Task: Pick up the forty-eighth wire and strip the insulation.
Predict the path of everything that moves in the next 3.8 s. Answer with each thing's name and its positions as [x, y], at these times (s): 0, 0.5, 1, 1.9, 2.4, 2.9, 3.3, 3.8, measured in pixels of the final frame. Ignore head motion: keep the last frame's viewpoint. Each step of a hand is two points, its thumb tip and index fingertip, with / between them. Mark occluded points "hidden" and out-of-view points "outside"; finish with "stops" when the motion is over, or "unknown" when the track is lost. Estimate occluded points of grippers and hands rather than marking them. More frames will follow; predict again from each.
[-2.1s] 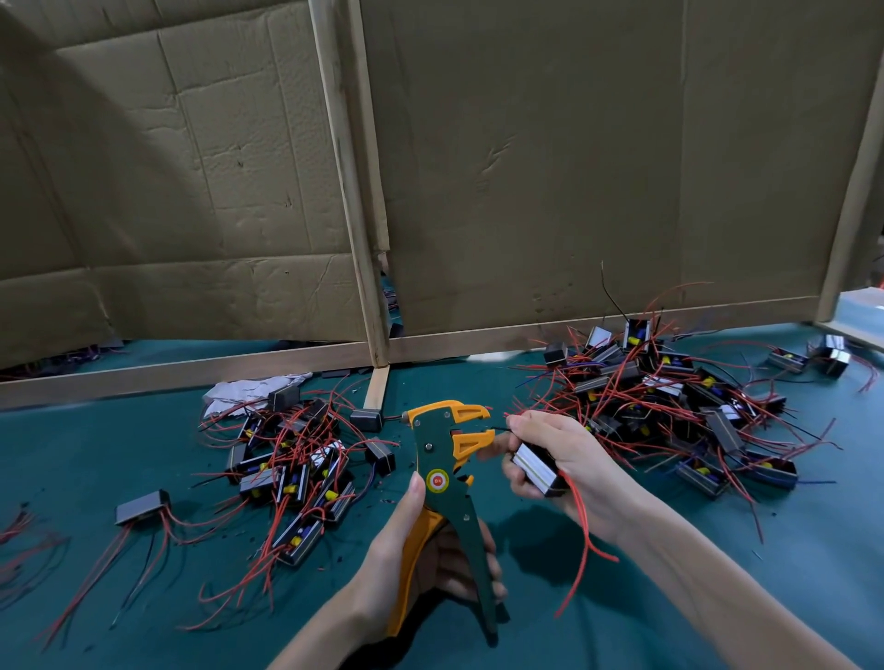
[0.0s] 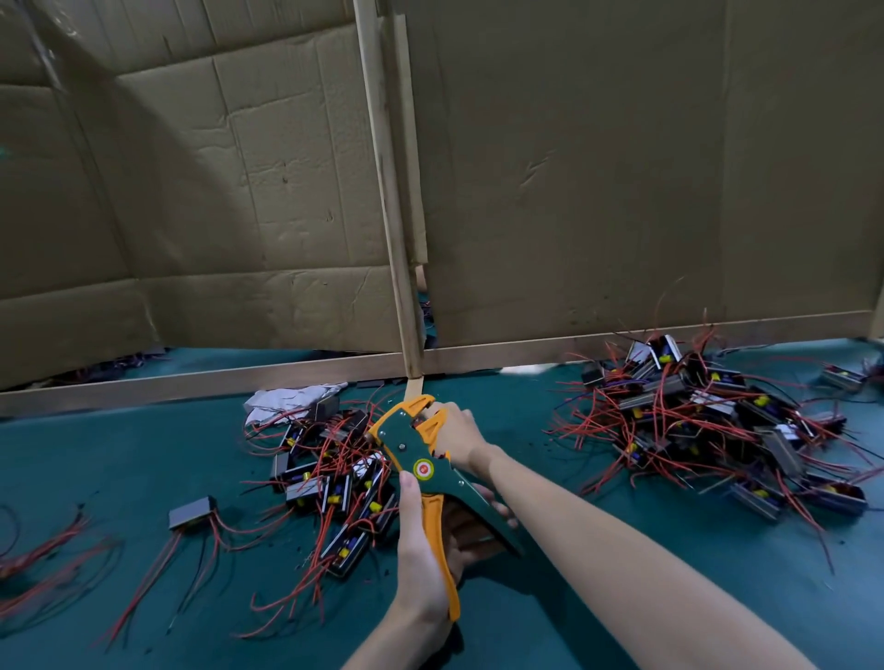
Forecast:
green and orange wire stripper: hidden [425, 475] [424, 476] [442, 475] [465, 486] [491, 499] [483, 492] hidden
black module with red wires: hidden [451, 402] [546, 452] [569, 501] [586, 503] [580, 507] [588, 505] [580, 495]

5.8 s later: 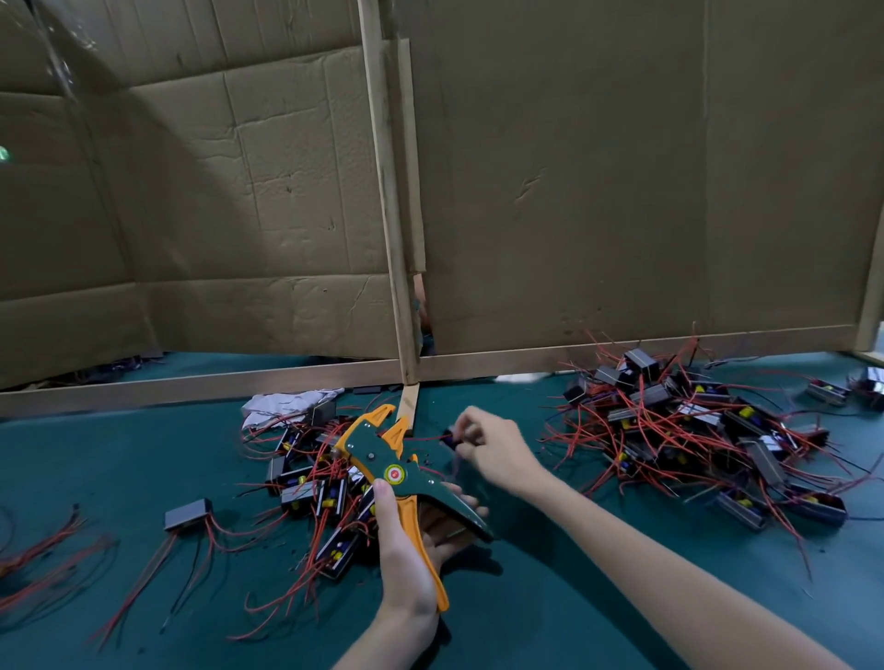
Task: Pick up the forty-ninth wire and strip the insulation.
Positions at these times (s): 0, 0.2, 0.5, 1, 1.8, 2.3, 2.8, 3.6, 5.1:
green and orange wire stripper: hidden [398, 479] [399, 479] [399, 479] [401, 478] [465, 491] [487, 501] [467, 493] [453, 488]
black module with red and blue wires: [452, 439] [514, 442] [537, 503] [517, 498] [539, 510] [577, 523] [573, 529] [576, 510] [582, 502]
right hand: [461, 451]/[454, 444] [520, 441]/[517, 437] [551, 496]/[534, 499] [483, 490]/[479, 494] [518, 464]/[519, 476] [553, 447]/[568, 466] [557, 442]/[563, 467] [543, 435]/[562, 467] [555, 424]/[572, 450]

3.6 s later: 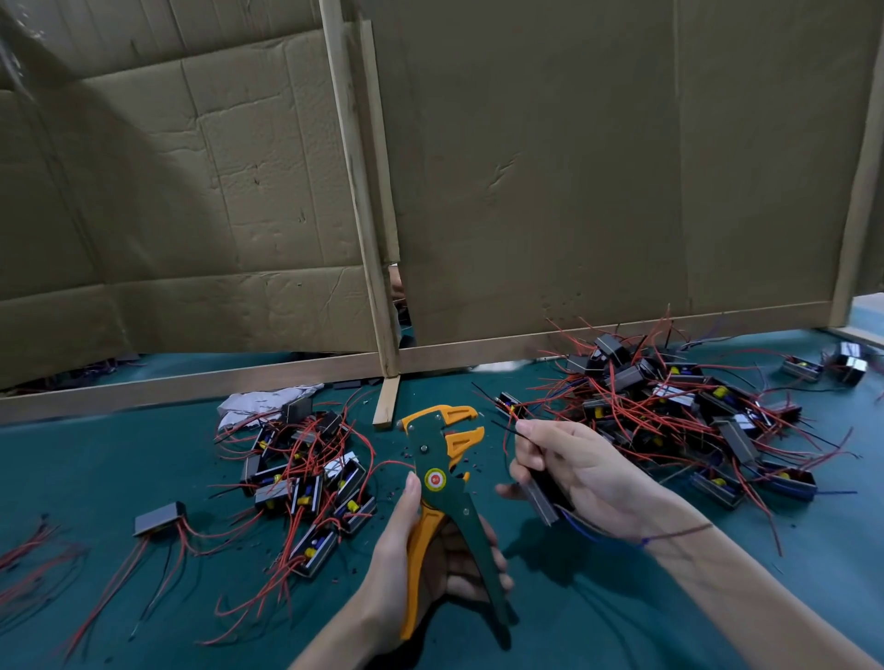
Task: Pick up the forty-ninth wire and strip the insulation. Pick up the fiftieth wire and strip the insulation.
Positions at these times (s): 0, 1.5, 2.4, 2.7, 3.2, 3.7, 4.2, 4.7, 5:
green and orange wire stripper: [438, 485] [424, 480] [399, 474] [404, 476] [399, 474] [394, 474] stops
black module with red wires: [356, 514] [356, 514] [356, 514] [367, 503] [534, 461] [538, 471] [540, 509] [527, 511] [527, 511]
left hand: [418, 472]/[501, 540] [411, 474]/[491, 529] [383, 468]/[470, 504] [390, 471]/[475, 507] [382, 469]/[468, 503] [376, 469]/[464, 501] [376, 471]/[460, 499] stops
right hand: [512, 423]/[531, 454] [524, 412]/[542, 437] [437, 462]/[410, 466] [434, 460]/[402, 467] [511, 422]/[503, 417] [540, 427]/[573, 382] [531, 412]/[522, 354] [565, 422]/[579, 403] [557, 439]/[526, 444]

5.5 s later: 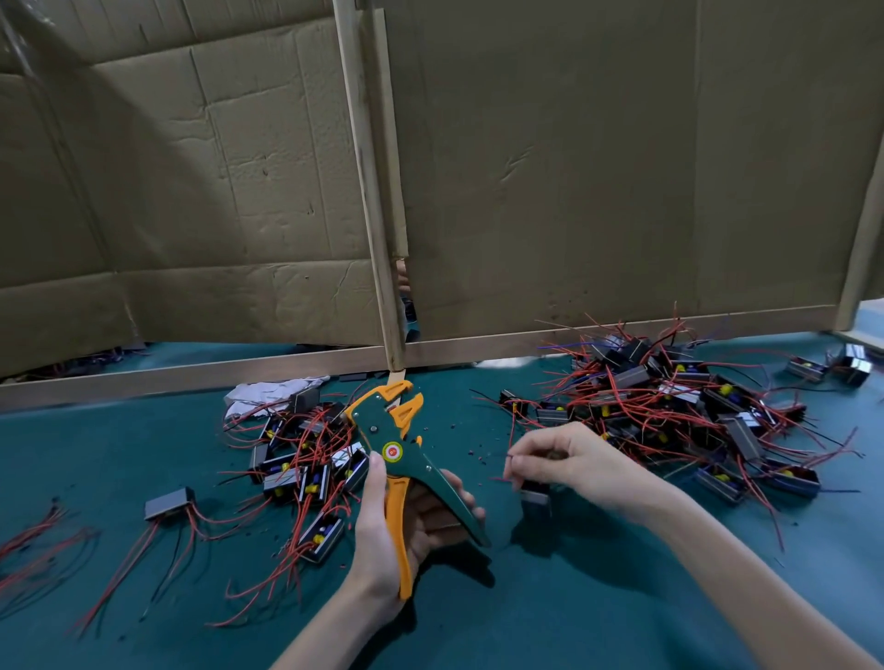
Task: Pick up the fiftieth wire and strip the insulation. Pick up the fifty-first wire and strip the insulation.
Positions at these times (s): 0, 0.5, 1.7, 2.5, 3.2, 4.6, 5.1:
green and orange wire stripper: [395, 457] [453, 480] [423, 465] [441, 473] hidden [405, 453] [399, 454]
black module with red wires: [536, 497] [550, 486] [498, 462] [553, 490] [567, 498] hidden hidden
left hand: [382, 449]/[461, 484] [475, 432]/[491, 476] [408, 455]/[486, 511] [422, 462]/[499, 526] unknown
right hand: [504, 471]/[505, 482] [528, 435]/[549, 451] [516, 448]/[510, 438] [508, 438]/[506, 458] [531, 444]/[544, 458] [607, 328]/[648, 289] [340, 492]/[342, 498]

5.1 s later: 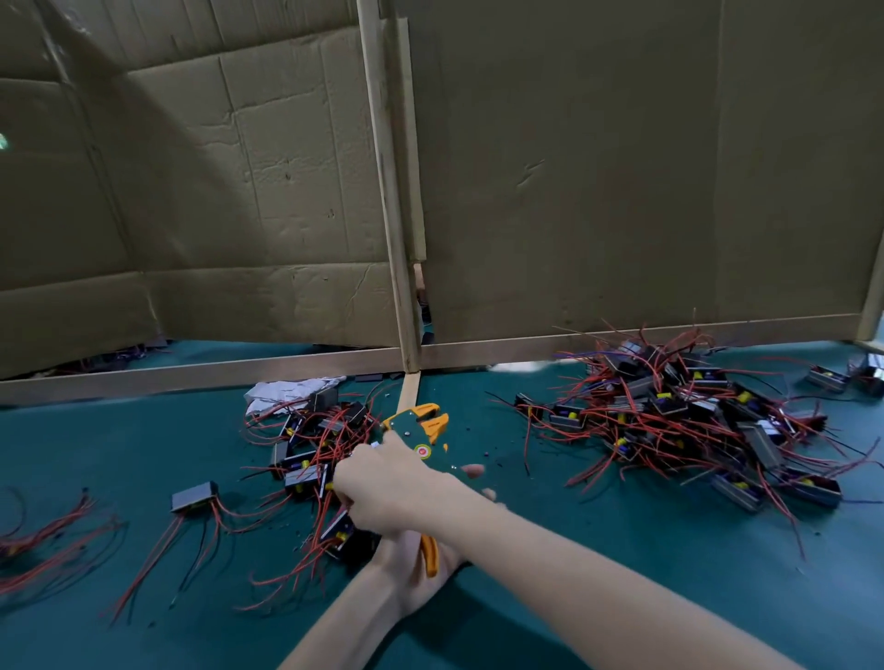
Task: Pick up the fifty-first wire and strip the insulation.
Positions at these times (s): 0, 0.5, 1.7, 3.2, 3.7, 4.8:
green and orange wire stripper: [419, 453] [413, 454] [410, 453] [457, 466] [454, 470] [469, 476]
black module with red wires: [344, 537] [426, 397] [527, 465] [562, 509] [557, 488] [561, 497]
right hand: [361, 489]/[363, 495] [450, 381]/[429, 376] [534, 424]/[521, 427] [527, 429]/[546, 457] [529, 423]/[533, 450] [526, 426]/[546, 449]

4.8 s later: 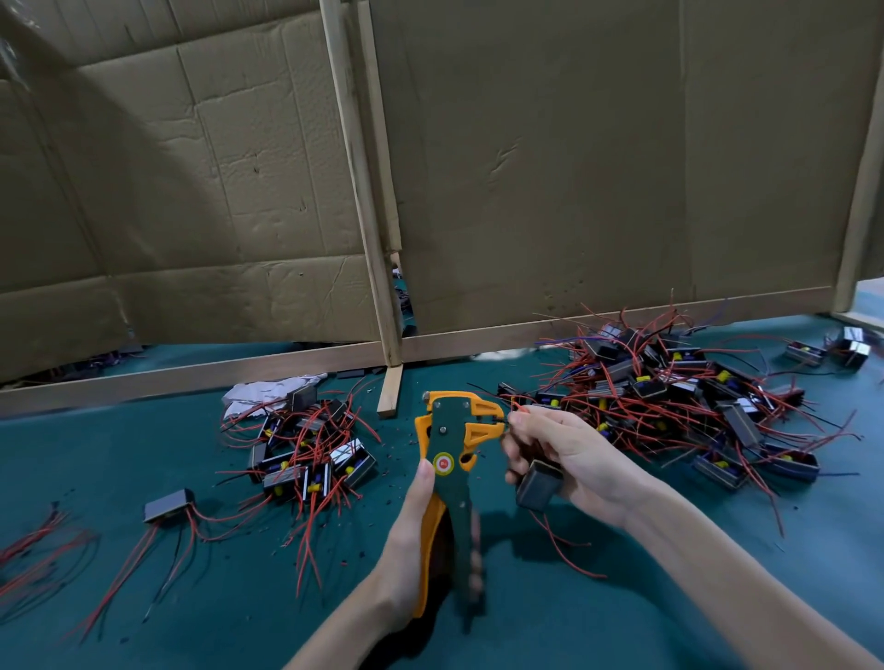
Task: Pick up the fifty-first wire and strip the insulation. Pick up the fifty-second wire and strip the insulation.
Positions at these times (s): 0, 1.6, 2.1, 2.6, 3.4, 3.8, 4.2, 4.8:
green and orange wire stripper: [446, 470] [393, 440] [370, 437] [349, 434] [374, 436] [408, 444] [425, 456] [429, 459]
black module with red wires: [358, 470] hidden [501, 452] [527, 479] [507, 486] [520, 466] [510, 464] [508, 473]
left hand: [437, 458]/[484, 543] [375, 438]/[459, 454] unknown
right hand: [503, 416]/[523, 438] [416, 433]/[403, 434] [500, 450]/[485, 429] [509, 451]/[505, 454] [495, 432]/[490, 441] [498, 409]/[498, 423] [510, 386]/[519, 405] [502, 393]/[513, 414]

